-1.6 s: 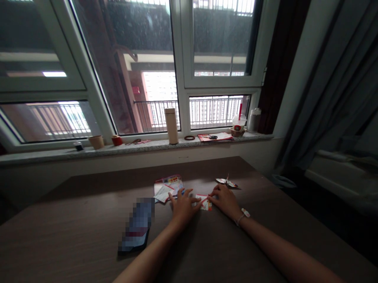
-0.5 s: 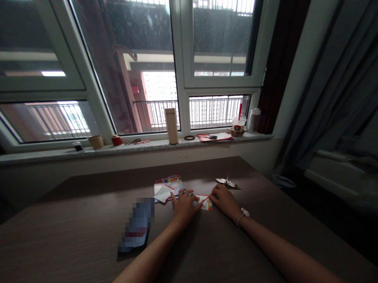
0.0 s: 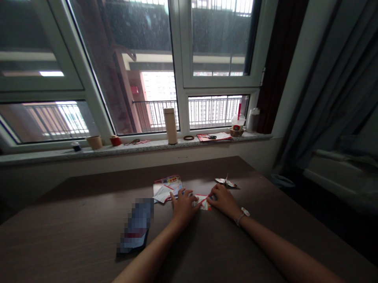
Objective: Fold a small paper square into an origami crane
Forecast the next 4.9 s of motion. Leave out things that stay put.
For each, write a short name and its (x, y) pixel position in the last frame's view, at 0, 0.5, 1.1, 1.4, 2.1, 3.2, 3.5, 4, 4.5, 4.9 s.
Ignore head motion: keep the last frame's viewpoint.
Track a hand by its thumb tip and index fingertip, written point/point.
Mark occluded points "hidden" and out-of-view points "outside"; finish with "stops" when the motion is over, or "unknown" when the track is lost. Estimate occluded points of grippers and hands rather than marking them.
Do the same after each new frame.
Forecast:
small printed paper square: (203, 202) (202, 202) (203, 201) (203, 201) (203, 202) (203, 203) (203, 203) (203, 203) (202, 199) (205, 188)
left hand: (200, 204)/(198, 201) (199, 202)/(198, 200) (201, 203)/(199, 201) (200, 203)/(200, 200) (201, 204)/(199, 201) (201, 205)/(197, 199) (201, 205)/(196, 199) (198, 204)/(197, 197) (197, 199)/(196, 198) (194, 196)/(194, 188)
right hand: (208, 198)/(210, 197) (208, 199)/(208, 196) (208, 201)/(208, 198) (207, 205)/(208, 198) (209, 201)/(209, 197) (208, 199)/(207, 198) (208, 200)/(206, 197) (207, 200)/(207, 197) (208, 198)/(208, 195) (213, 188)/(214, 190)

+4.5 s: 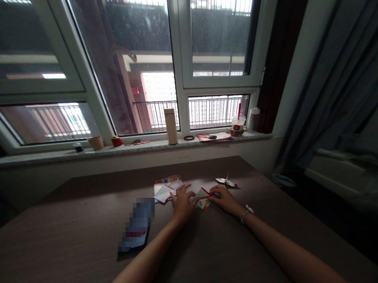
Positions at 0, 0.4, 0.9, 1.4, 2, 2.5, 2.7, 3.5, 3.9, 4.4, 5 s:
small printed paper square: (203, 199) (205, 188) (203, 193) (203, 199) stops
left hand: (197, 198)/(197, 198) (195, 196)/(194, 187) (194, 195)/(195, 192) (197, 201)/(197, 197) (202, 203)/(198, 196) (204, 206)/(201, 197) (204, 206)/(201, 197) (205, 210)/(201, 197) (206, 205)/(201, 198) (206, 206)/(201, 198) unknown
right hand: (209, 197)/(209, 195) (214, 188)/(214, 190) (209, 201)/(209, 199) (209, 200)/(205, 200) (218, 199)/(207, 197) (211, 195)/(208, 196) (209, 195)/(209, 196) stops

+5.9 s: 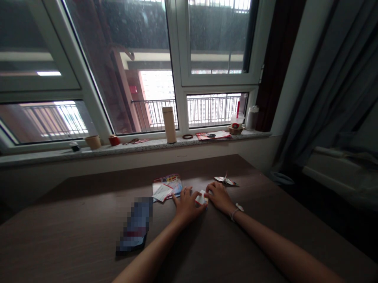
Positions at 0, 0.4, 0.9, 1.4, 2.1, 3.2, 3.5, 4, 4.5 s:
right hand: (205, 194)/(206, 193) (205, 194)/(206, 193) (210, 189)/(208, 190) (211, 194)/(208, 194) (209, 192)/(208, 193) (208, 194)/(208, 193) (207, 196)/(207, 194) (206, 201)/(207, 195) (205, 207)/(206, 195)

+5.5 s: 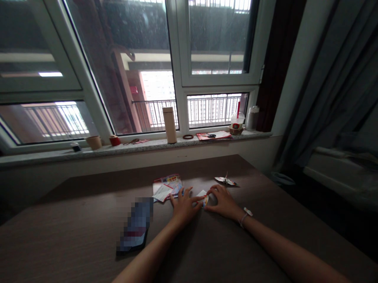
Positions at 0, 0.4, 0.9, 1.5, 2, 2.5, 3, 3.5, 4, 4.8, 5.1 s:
right hand: (206, 207)/(207, 195) (207, 201)/(208, 195) (209, 193)/(209, 194) (208, 193)/(207, 193) (207, 196)/(206, 195) stops

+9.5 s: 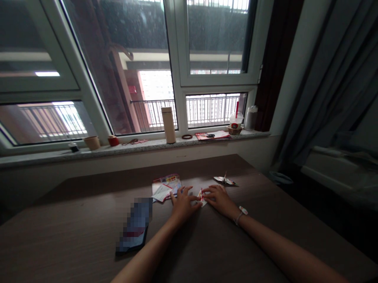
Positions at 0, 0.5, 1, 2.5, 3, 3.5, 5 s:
right hand: (204, 198)/(200, 199) (204, 198)/(201, 199) (207, 194)/(205, 195) (206, 203)/(205, 202) (206, 199)/(204, 199) (206, 201)/(203, 201) (208, 192)/(205, 190)

